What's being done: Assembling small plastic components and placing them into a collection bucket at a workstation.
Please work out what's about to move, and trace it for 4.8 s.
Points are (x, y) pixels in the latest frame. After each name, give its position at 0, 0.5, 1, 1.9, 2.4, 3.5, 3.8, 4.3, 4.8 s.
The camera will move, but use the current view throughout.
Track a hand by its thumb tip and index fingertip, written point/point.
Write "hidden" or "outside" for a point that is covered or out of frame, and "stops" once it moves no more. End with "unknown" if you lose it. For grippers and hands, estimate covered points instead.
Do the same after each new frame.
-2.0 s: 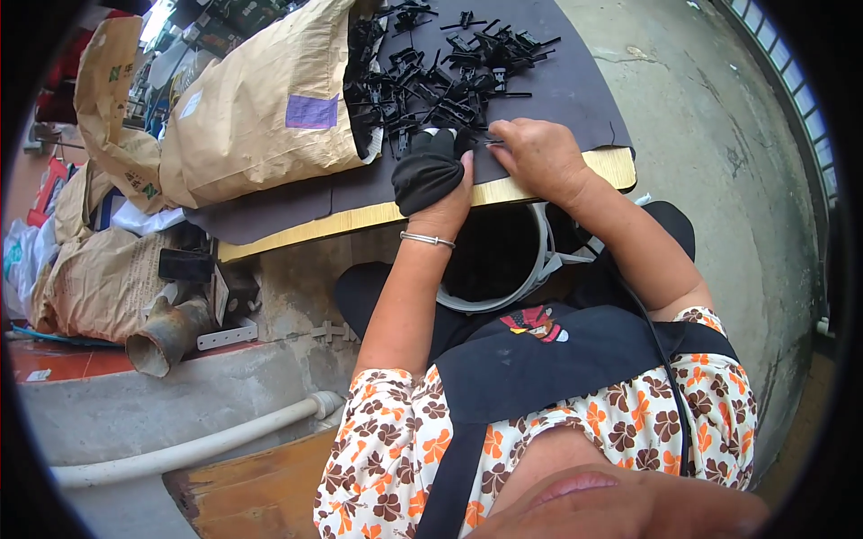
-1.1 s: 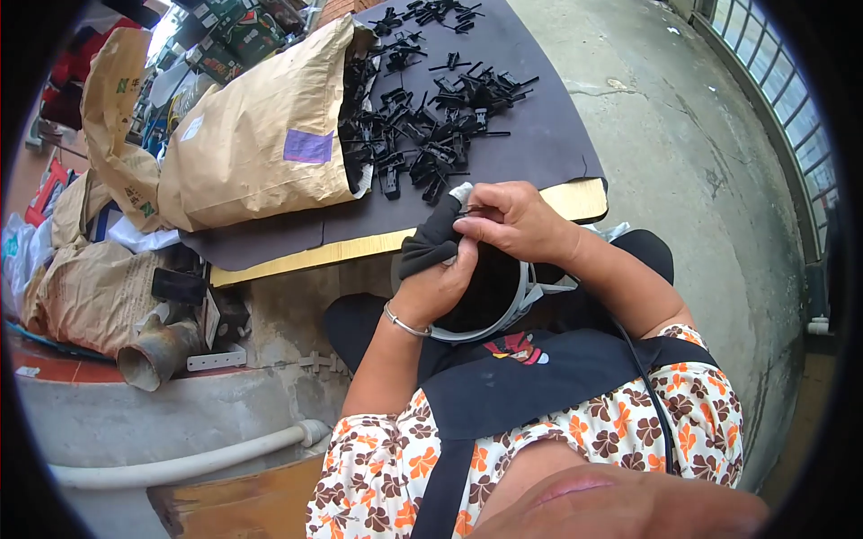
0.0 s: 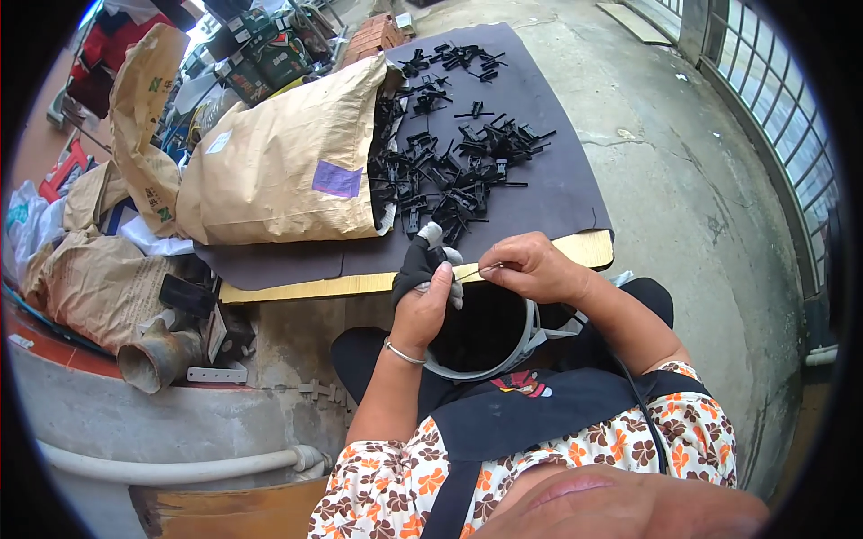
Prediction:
thin metal hand tool: (485, 269) (481, 268) (494, 256) (514, 236) (504, 261) (484, 250) stops
black plastic clip: (438, 257) (460, 270) (461, 289) hidden hidden hidden hidden hidden hidden
black plastic clip: (454, 232) (454, 232) (454, 232) (471, 244) (479, 251) (471, 252) (478, 262) stops
left hand: (450, 264)/(441, 234) (465, 281)/(470, 258) (469, 298)/(472, 281) (491, 276)/(509, 256) (486, 263)/(480, 233) (481, 266)/(477, 235) (481, 268)/(481, 237) (484, 266)/(477, 235) (487, 267)/(484, 241)
right hand: (486, 275)/(483, 267) (480, 276)/(490, 275) (467, 291)/(477, 300) (510, 243)/(517, 253) (483, 263)/(499, 255) (486, 257)/(498, 263) (481, 260)/(487, 270) (485, 259)/(500, 265) (489, 260)/(498, 270)

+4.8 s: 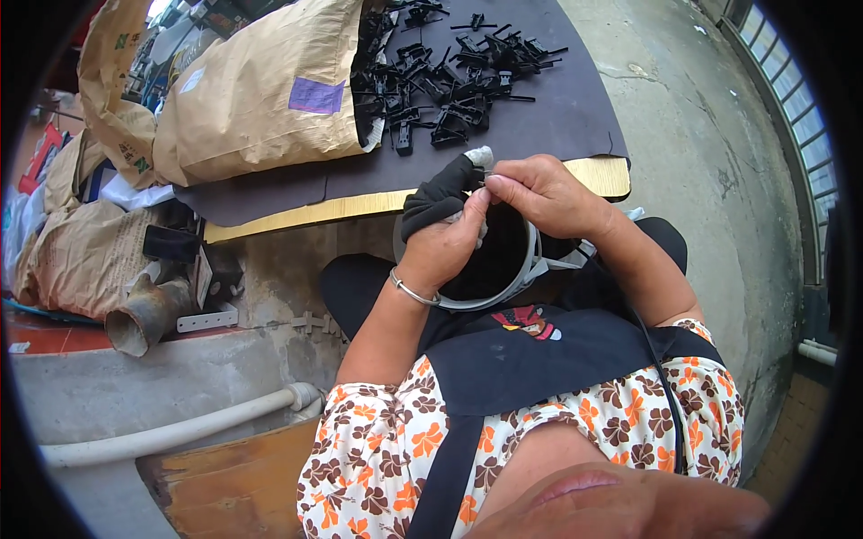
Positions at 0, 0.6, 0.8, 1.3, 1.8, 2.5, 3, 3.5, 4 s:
thin metal hand tool: (488, 175) (478, 181) (474, 182) (497, 185) (472, 190) (479, 150) (485, 158) (481, 174) (476, 191)
black plastic clip: (475, 179) (465, 185) (462, 187) (458, 186) (460, 194) hidden hidden hidden hidden
black plastic clip: (449, 136) (449, 136) (449, 136) (449, 136) (449, 136) (449, 136) (480, 217) (462, 192) (460, 195)
left hand: (488, 191)/(485, 161) (469, 194)/(472, 162) (475, 196)/(465, 160) (455, 192)/(456, 164) (469, 206)/(475, 190) (455, 212)/(448, 187) (483, 222)/(485, 184) (464, 198)/(466, 169) (468, 204)/(468, 169)
right hand: (490, 183)/(500, 195) (476, 186)/(480, 196) (479, 190)/(483, 200) (490, 192)/(487, 183) (474, 195)/(490, 197) (481, 154)/(490, 146) (479, 175)/(486, 188) (467, 237)/(471, 221) (470, 206)/(478, 188)

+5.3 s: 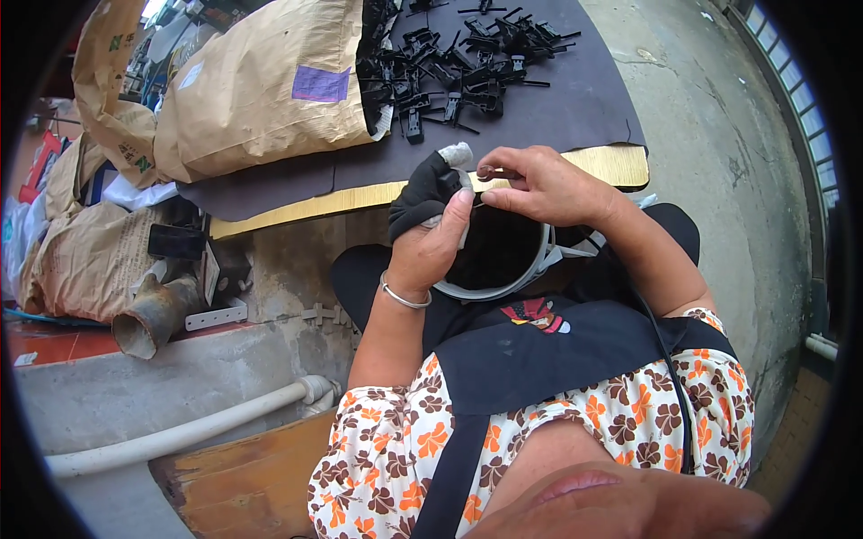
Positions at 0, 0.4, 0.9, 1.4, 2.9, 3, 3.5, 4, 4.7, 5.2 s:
thin metal hand tool: (485, 177) (502, 183) (483, 175) hidden (500, 171) (495, 172) (468, 182) (479, 174) (505, 184) (465, 189)
black plastic clip: (450, 183) (430, 169) (461, 183) (450, 194) hidden hidden hidden hidden hidden hidden
black plastic clip: hidden hidden hidden hidden (488, 181) (482, 182) (454, 185) (472, 185) (476, 189) (448, 195)
left hand: (467, 192)/(462, 166) (444, 180)/(437, 142) (470, 196)/(477, 172) (461, 200)/(467, 181) (498, 200)/(498, 183) (496, 198)/(491, 171) (466, 193)/(461, 161) (474, 196)/(472, 162) (478, 198)/(481, 165) (452, 207)/(457, 178)
right hand: (489, 178)/(490, 175) (501, 193)/(495, 186) (487, 186)/(502, 186) (462, 188)/(473, 189) (490, 174)/(506, 169) (489, 175)/(507, 171) (475, 185)/(491, 187) (474, 184)/(488, 189) (499, 190)/(506, 188) (471, 194)/(485, 198)

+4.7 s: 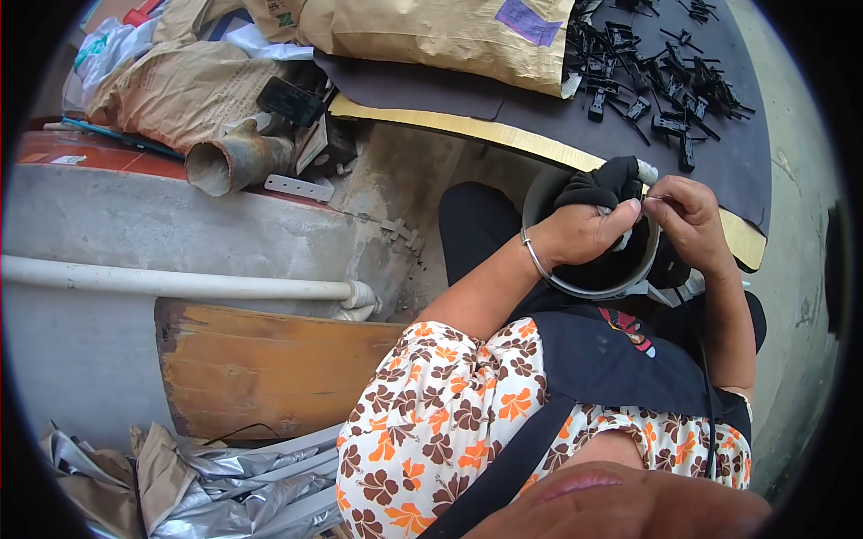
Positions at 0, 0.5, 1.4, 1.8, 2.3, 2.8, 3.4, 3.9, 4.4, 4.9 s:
thin metal hand tool: (657, 199) (623, 184) (682, 154) (681, 149) (656, 207) (642, 177) (631, 179) (644, 199) (633, 188) (669, 171)
black plastic clip: (631, 190) (606, 181) hidden hidden hidden hidden hidden hidden hidden hidden
black plastic clip: (685, 152) (685, 152) (689, 157) (615, 155) (641, 169) (632, 177) (635, 187) (612, 158) (626, 181) (623, 187)
black plastic clip: (670, 127) (670, 127) (670, 127) (663, 130) (687, 155) stops
left hand: (630, 198)/(643, 172) (606, 193)/(619, 171) (610, 193)/(614, 182) (616, 169)/(617, 136) (643, 180)/(645, 141) (624, 197)/(629, 159) (621, 197)/(638, 165) (612, 173)/(615, 141) (619, 195)/(631, 187) (623, 197)/(631, 180)
right hand: (650, 203)/(655, 204) (629, 192)/(633, 202) (670, 160)/(691, 157) (681, 149)/(689, 145) (641, 209)/(662, 209) (647, 183)/(657, 198) (624, 188)/(621, 203) (641, 205)/(643, 197) (635, 197)/(644, 208) (624, 186)/(624, 198)

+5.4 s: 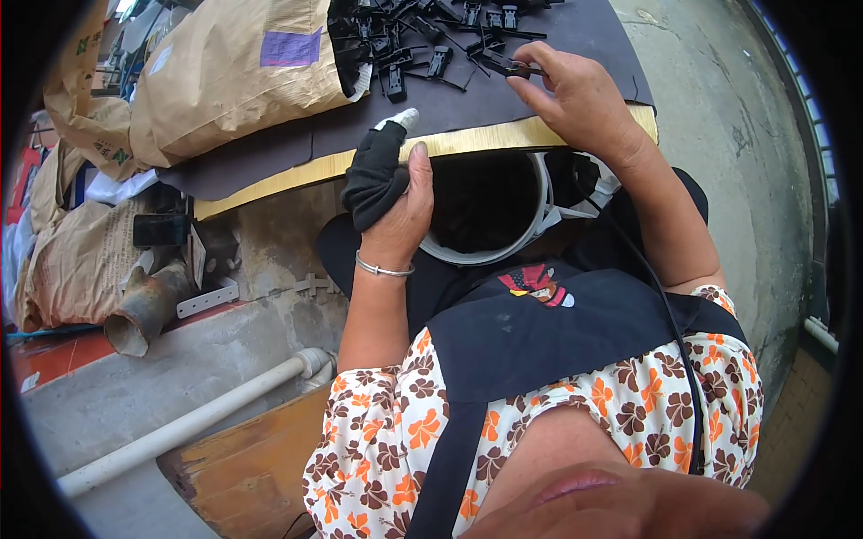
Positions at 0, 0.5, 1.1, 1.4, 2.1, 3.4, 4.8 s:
thin metal hand tool: (531, 69) (485, 161) (486, 123) (470, 142) (468, 132) hidden (474, 118)
black plastic clip: (502, 63) (479, 159) (479, 156) (455, 144) (449, 144) (449, 159) hidden
black plastic clip: (440, 62) (440, 62) (440, 62) (440, 62) (440, 62) (440, 62) (421, 115)
left hand: (421, 148)/(408, 125) (465, 148)/(478, 126) (492, 167)/(483, 127) (465, 157)/(459, 126) (471, 154)/(452, 121) (460, 169)/(470, 155) (381, 141)/(393, 112)
right hand: (519, 85)/(525, 64) (502, 148)/(463, 134) (468, 142)/(486, 134) (474, 150)/(485, 149) (471, 143)/(480, 153) (467, 160)/(487, 160) (471, 119)/(472, 115)

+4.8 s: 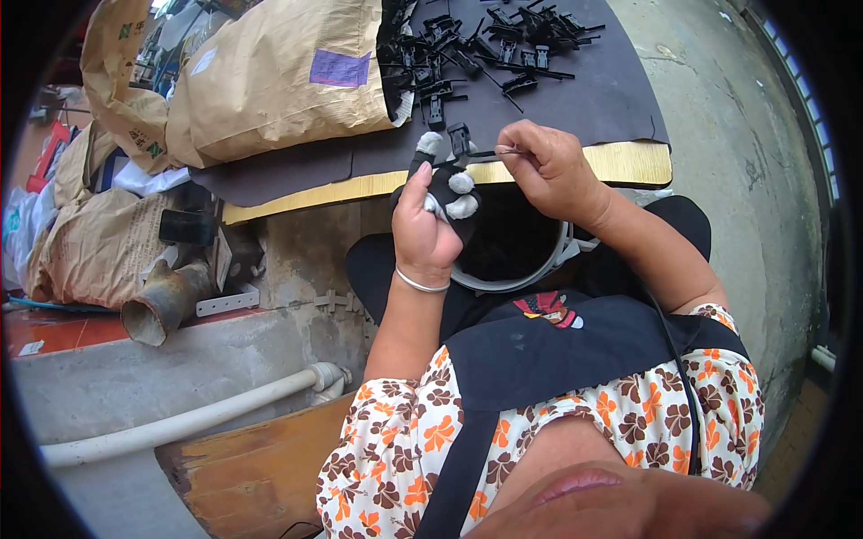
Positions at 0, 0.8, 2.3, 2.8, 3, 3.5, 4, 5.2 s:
thin metal hand tool: (510, 150) (500, 164) (506, 167) (517, 131) (521, 118) (513, 138) (503, 162) (513, 160)
black plastic clip: (460, 143) (489, 174) (483, 180) (476, 186) hidden hidden hidden hidden
black plastic clip: (518, 85) (518, 85) (518, 85) (518, 85) (518, 85) (473, 150) (488, 159) (488, 172)
left hand: (422, 164)/(434, 138) (500, 189)/(495, 150) (488, 192)/(494, 173) (486, 194)/(490, 168) (484, 191)/(478, 165) (483, 167)/(467, 134) (498, 179)/(491, 147) (498, 183)/(498, 155)
right hand: (507, 150)/(508, 146) (488, 181)/(511, 175) (497, 184)/(512, 176) (481, 186)/(496, 195) (515, 124)/(533, 118) (517, 184)/(508, 175) (503, 169)/(517, 172) (503, 172)/(514, 167)

